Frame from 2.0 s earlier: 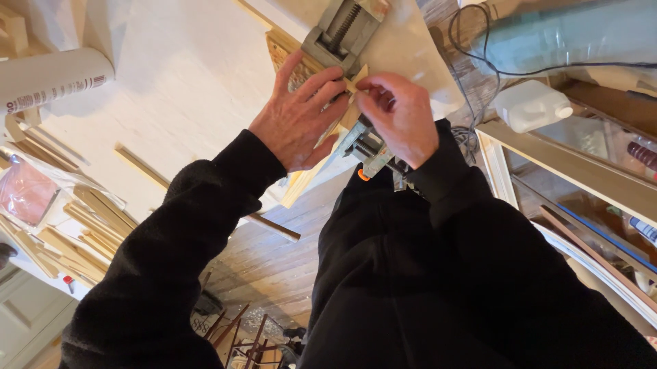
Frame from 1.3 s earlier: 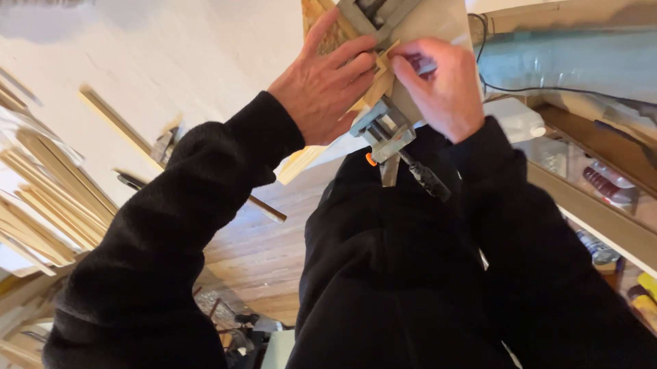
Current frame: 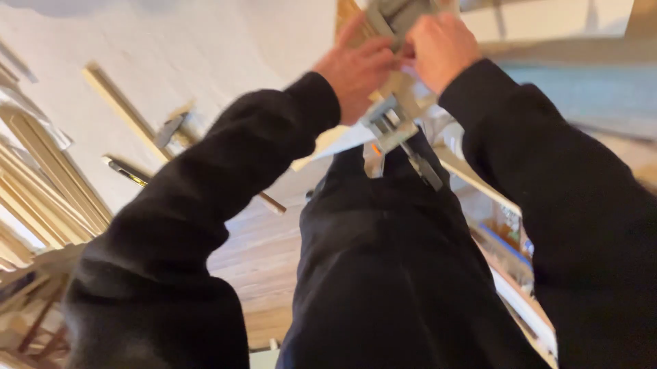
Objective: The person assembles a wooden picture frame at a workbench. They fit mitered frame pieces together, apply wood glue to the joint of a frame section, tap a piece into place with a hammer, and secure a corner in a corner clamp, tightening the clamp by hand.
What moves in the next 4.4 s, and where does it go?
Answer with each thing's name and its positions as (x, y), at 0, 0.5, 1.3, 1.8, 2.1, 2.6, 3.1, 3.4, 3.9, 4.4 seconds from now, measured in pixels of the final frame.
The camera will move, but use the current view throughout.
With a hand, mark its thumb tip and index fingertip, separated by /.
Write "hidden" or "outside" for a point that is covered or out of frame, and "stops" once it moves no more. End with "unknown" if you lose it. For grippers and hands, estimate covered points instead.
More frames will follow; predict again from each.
L-shaped wooden frame section: hidden (391, 67) (405, 65) (399, 79) stops
gray metal corner clamp with black handles: (386, 108) (380, 112) (380, 115) (395, 125) (396, 132) (400, 130) (441, 95) (430, 83) (440, 43) (431, 45)
small gray strip of brad nails: hidden hidden hidden hidden hidden (317, 149) (317, 149) (317, 149) (317, 149) (336, 147)
left hand: (366, 99)/(378, 81) (360, 112)/(381, 76) (369, 110)/(387, 76) (357, 124)/(357, 94) (335, 158)/(324, 132) (382, 200)/(370, 174) (457, 187)/(454, 200) (440, 168)/(441, 183) (442, 141)/(432, 151) (347, 140)/(337, 135)
right hand: (403, 73)/(410, 68) (414, 187)/(428, 164) (434, 170)/(416, 181) (431, 190)/(433, 179) (411, 182)/(426, 175) (411, 186)/(420, 197) (554, 9)/outside outside outside (494, 66)/(487, 53)

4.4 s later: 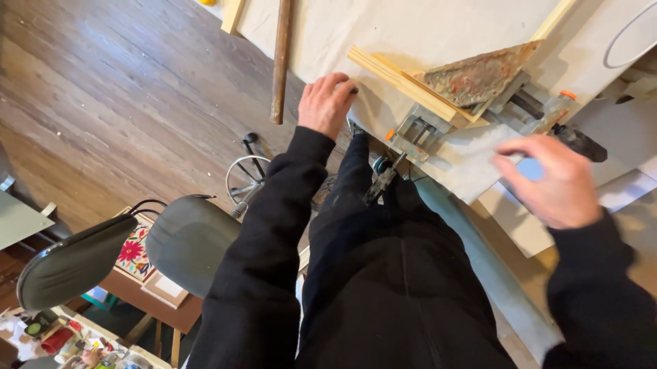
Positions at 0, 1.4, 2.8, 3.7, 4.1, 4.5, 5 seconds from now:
wooden-handled hammer: (283, 41) (283, 41) (286, 6) (545, 113) (535, 107) (533, 104) (532, 102)
small gray strip of brad nails: (352, 90) (380, 156) (344, 60) stops
left hand: (351, 97)/(351, 85) (367, 147)/(377, 143) (266, 62)/(266, 66) (476, 122)/(483, 113) (485, 119)/(487, 110) stops
right hand: (495, 161)/(500, 151) (392, 154)/(393, 145) (350, 139)/(348, 134) (509, 119)/(525, 113) (500, 111)/(518, 105) (497, 112)/(516, 105) (500, 110)/(519, 98)

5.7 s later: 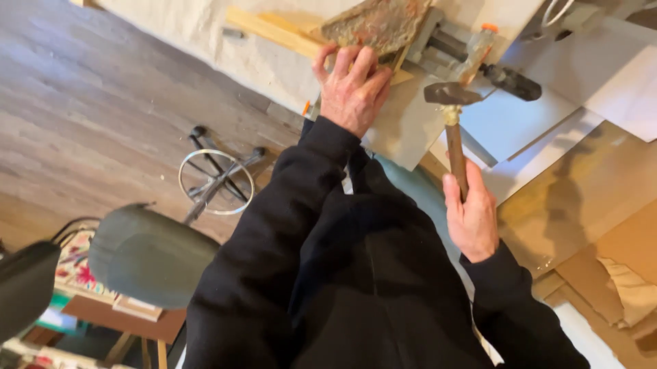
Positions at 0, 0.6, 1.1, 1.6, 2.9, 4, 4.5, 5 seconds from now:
wooden-handled hammer: (455, 144) (439, 136) (429, 130) (421, 129) (446, 149) (425, 136) (506, 164) (450, 129)
left hand: (385, 77)/(382, 72) (385, 77)/(385, 73) (385, 75)/(384, 71) (383, 75)/(380, 70) (379, 79)/outside (385, 82)/(388, 4) (389, 81)/(392, 3) (374, 83)/(379, 4)
right hand: (448, 172)/(456, 148) (437, 164)/(447, 137) (429, 161)/(440, 132) (423, 158)/(433, 132) (446, 198)/(449, 188) (433, 178)/(439, 171) (463, 191)/(464, 184) (455, 183)/(454, 175)

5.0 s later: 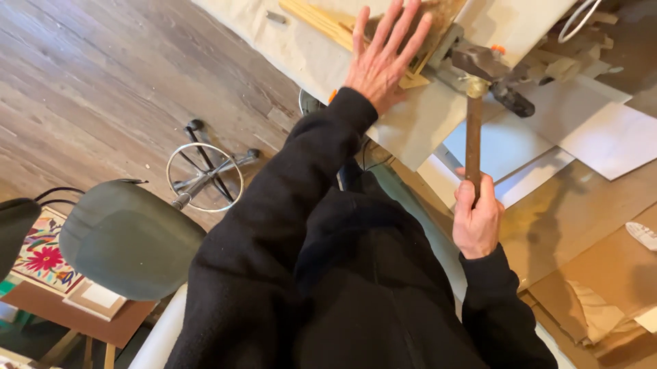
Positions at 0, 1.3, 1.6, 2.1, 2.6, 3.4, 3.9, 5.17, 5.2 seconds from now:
wooden-handled hammer: (474, 125) outside stops
L-shaped wooden frame section: (421, 67) (421, 67) (421, 67) (421, 67) (421, 67) (421, 67) (421, 67) (432, 50) (434, 49)
gray metal corner clamp with black handles: (445, 56) (419, 86) (409, 84) (418, 90) (406, 87) (413, 78) (422, 64) outside outside
left hand: (404, 85)/(431, 10) (355, 142)/(342, 151) (347, 153)/(329, 165) (346, 158)/(327, 152) (310, 151)/(326, 171) (317, 150)/(328, 157) (401, 90)/(361, 28) (390, 57)/(416, 11) (392, 44)/(419, 3)
right hand: (465, 181)/(464, 175) (492, 122)/(504, 133) (480, 117)/(494, 120) (520, 115)/(498, 143) (496, 124)/(504, 115) (503, 122)/(519, 111) (511, 120)/(538, 110) outside outside

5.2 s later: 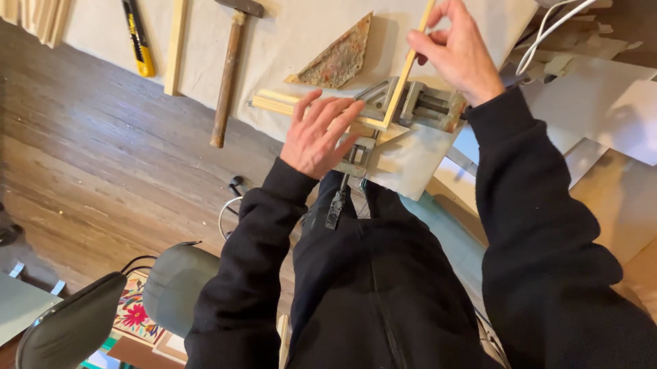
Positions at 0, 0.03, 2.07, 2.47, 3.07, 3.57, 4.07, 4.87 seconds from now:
white wood glue bottle: hidden hidden hidden hidden (200, 4) (233, 45) (243, 47) (239, 49)
L-shaped wooden frame section: (384, 123) (382, 126) (130, 214) (105, 194) (120, 250) (127, 281) (125, 288) (120, 290)
left hand: (354, 134)/(358, 101) (350, 128)/(356, 99) (206, 174)/(186, 143) (194, 154)/(169, 129) (214, 175)/(187, 152) (231, 194)/(202, 170) stops
right hand: (412, 37)/(430, 27) (411, 31)/(429, 18) outside unknown

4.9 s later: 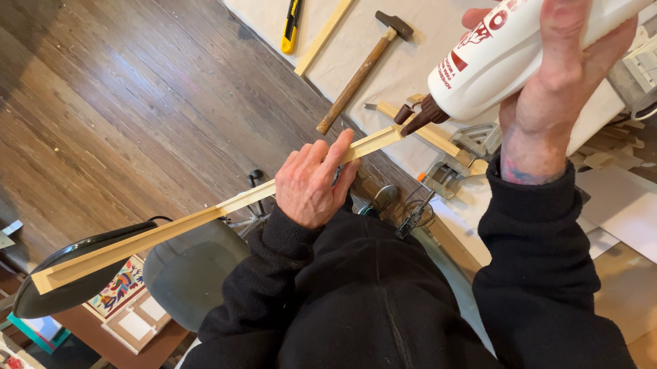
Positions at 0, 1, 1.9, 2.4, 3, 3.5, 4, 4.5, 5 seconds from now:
white wood glue bottle: (516, 46) (515, 44) (315, 59) (310, 63) (316, 60) (353, 4) hidden hidden hidden
L-shaped wooden frame section: (224, 208) (230, 208) (319, 185) (321, 184) (322, 182) (285, 197) (229, 215) (222, 192) (225, 201)
left hand: (355, 162)/(348, 130) (358, 167)/(355, 133) (419, 175)/(416, 171) (419, 175)/(418, 171) (419, 176)/(417, 174) (404, 175)/(403, 160) (352, 169)/(344, 143) (345, 157)/(337, 123) (355, 185)/(357, 146)
right hand: (557, 18)/outside (550, 3)/outside (353, 49)/(316, 29) (344, 39)/(329, 1) (348, 38)/outside (366, 3)/outside unknown

